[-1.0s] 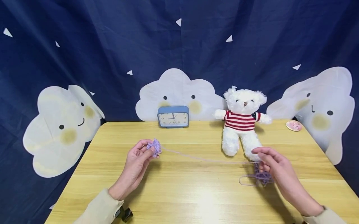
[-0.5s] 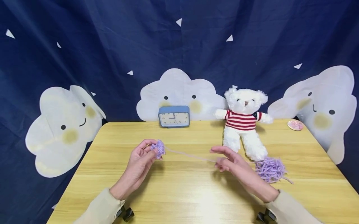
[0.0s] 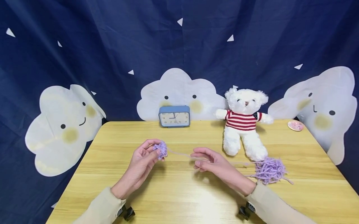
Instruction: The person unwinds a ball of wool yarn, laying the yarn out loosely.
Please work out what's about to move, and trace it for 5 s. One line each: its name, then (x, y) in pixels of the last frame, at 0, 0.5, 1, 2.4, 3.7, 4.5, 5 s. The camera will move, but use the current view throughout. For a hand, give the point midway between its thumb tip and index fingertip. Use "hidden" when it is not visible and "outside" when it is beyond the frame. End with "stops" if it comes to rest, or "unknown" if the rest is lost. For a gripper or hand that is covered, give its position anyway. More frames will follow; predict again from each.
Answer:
purple wool yarn ball: (160, 150) (159, 151) (155, 151) (148, 147) (152, 148) (155, 148) (156, 149)
left hand: (160, 147) (159, 148) (155, 147) (147, 144) (152, 145) (154, 146) (155, 146)
right hand: (195, 158) (208, 159) (229, 154) (290, 158) (288, 152) (224, 153) (195, 156)

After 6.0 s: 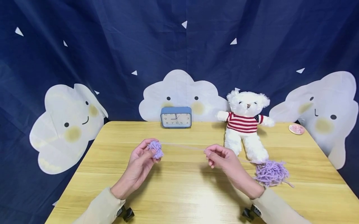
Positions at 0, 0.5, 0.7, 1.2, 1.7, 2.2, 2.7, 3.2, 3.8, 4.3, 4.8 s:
purple wool yarn ball: (155, 149) (152, 148) (152, 148) (149, 148) (149, 149) (147, 149) (147, 147) (151, 146) stops
left hand: (156, 147) (152, 146) (151, 145) (148, 144) (146, 144) (146, 144) (146, 142) (149, 142) (151, 142) stops
right hand: (204, 154) (221, 151) (229, 152) (250, 153) (274, 154) (291, 157) (288, 166) (286, 162) (277, 153) (228, 154) (195, 161)

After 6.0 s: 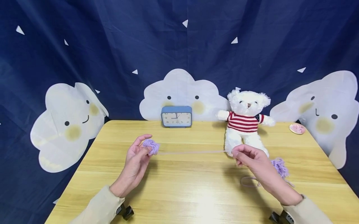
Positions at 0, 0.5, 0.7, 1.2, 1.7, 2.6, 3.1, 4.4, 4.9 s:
right hand: (232, 154) (258, 155) (269, 154) (278, 156) (285, 158) (286, 165) (290, 157) (200, 161) (201, 158)

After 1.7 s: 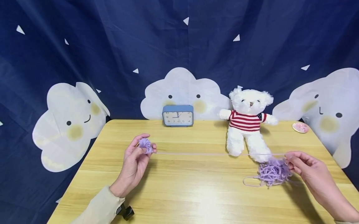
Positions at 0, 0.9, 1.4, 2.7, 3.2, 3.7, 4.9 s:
purple wool yarn ball: (146, 146) (149, 146) (151, 145) (156, 145) (156, 145) (155, 145) (146, 148)
left hand: (146, 142) (148, 143) (151, 143) (154, 143) (155, 143) (153, 143) (145, 142)
right hand: (288, 158) (289, 165) (293, 156) (201, 160) (203, 158) (203, 163) (240, 168)

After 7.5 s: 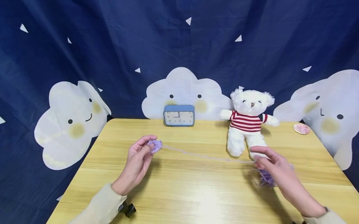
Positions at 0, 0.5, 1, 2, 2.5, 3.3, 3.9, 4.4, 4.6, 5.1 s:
purple wool yarn ball: (155, 146) (158, 146) (157, 146) (151, 147) (153, 146) (155, 147) (158, 146) (159, 147) (160, 147) (162, 147)
right hand: (252, 154) (212, 160) (223, 163) (280, 161) (291, 164) (294, 164) (293, 156) (243, 151) (224, 153) (203, 159)

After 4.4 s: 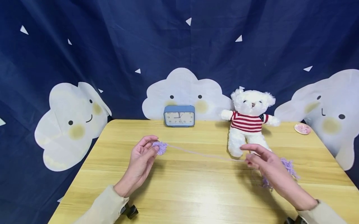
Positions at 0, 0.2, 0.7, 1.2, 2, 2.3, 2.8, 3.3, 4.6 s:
purple wool yarn ball: (160, 147) (161, 148) (163, 148) (160, 148) (156, 146) (154, 146) (153, 145) (153, 144) (157, 144)
right hand: (244, 152) (225, 154) (203, 159) (217, 160) (264, 157) (281, 160) (296, 164) (291, 161) (194, 158)

